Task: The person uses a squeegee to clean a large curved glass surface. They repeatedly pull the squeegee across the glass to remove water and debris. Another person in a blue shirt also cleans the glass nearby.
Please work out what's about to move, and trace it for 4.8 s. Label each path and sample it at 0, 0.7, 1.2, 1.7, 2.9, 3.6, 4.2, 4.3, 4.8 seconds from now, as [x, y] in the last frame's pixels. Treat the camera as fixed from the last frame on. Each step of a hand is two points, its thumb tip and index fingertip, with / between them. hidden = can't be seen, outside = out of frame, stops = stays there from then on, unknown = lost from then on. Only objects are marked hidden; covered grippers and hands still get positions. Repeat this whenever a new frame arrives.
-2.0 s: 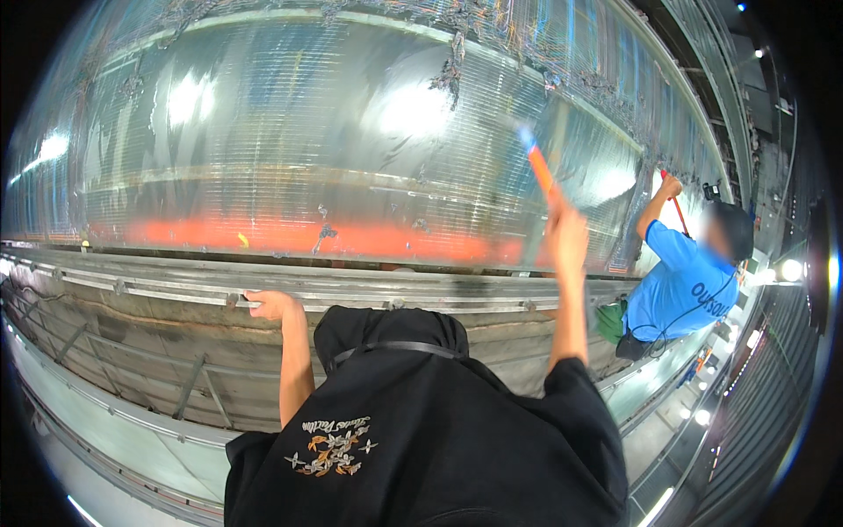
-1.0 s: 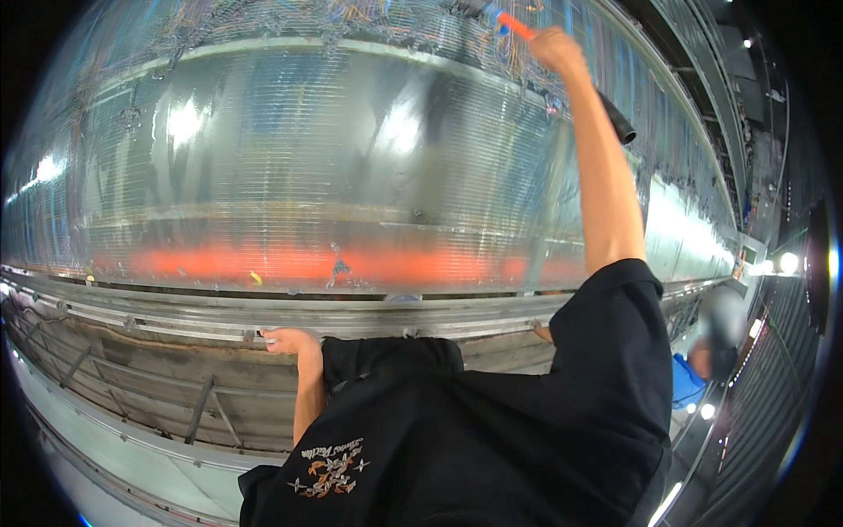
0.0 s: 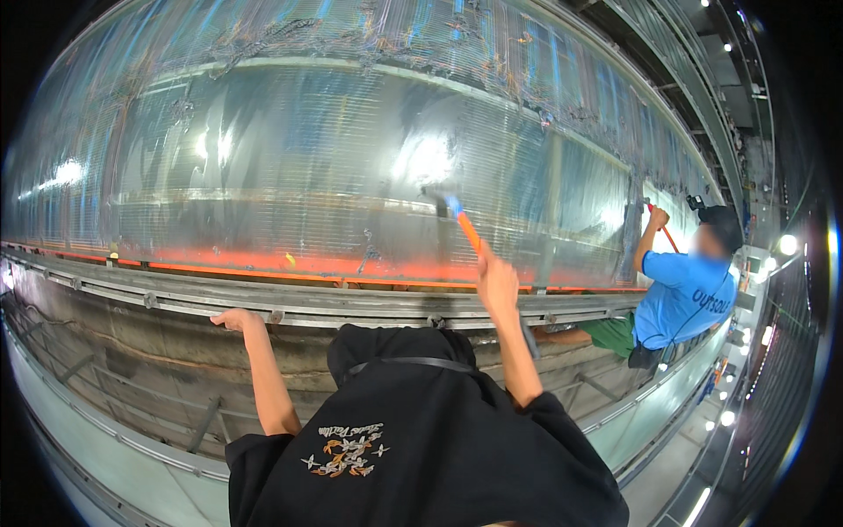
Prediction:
long orange-handled scraper with blue tape: [482, 252] [455, 297] [418, 256] [447, 99] [440, 134] [359, 363] [335, 303] [369, 206] [346, 215]
left hand: [214, 319]/[234, 315] [218, 315]/[244, 312] [219, 317]/[242, 321] [216, 318]/[244, 326] [242, 346]/[230, 327] [137, 307]/[153, 300] [124, 294]/[149, 305] stops
right hand: [482, 257]/[485, 240] [466, 307]/[461, 286] [422, 266]/[422, 245] [448, 105]/[450, 97] [430, 130]/[430, 126] [357, 366]/[366, 348] [332, 309]/[343, 289] [363, 207]/[373, 198] [337, 216]/[357, 204]

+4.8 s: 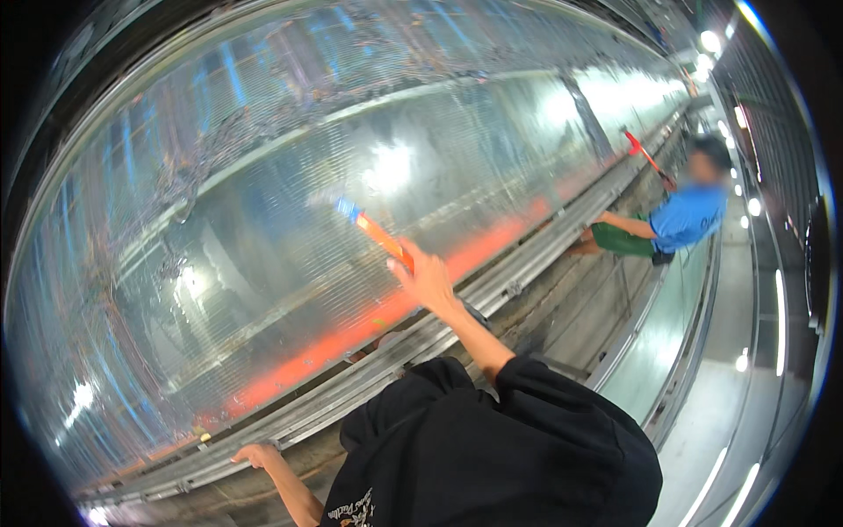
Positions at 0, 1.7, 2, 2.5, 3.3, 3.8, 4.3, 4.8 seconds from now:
long orange-handled scraper with blue tape: [402, 256] [466, 275] [472, 276] [476, 279] [457, 281] [449, 281] [452, 287] [453, 289]
left hand: [230, 461]/[260, 456] [254, 472]/[274, 459] [252, 472]/[275, 461] [252, 472]/[277, 464] [271, 468]/[261, 460] [250, 459]/[243, 450] [251, 458]/[245, 450] [256, 454]/[248, 446]
right hand: [396, 261]/[403, 241] [471, 292]/[476, 270] [473, 286]/[477, 268] [476, 285]/[481, 268] [463, 290]/[467, 273] [453, 283]/[458, 274] [455, 292]/[461, 280] [457, 291]/[460, 282]

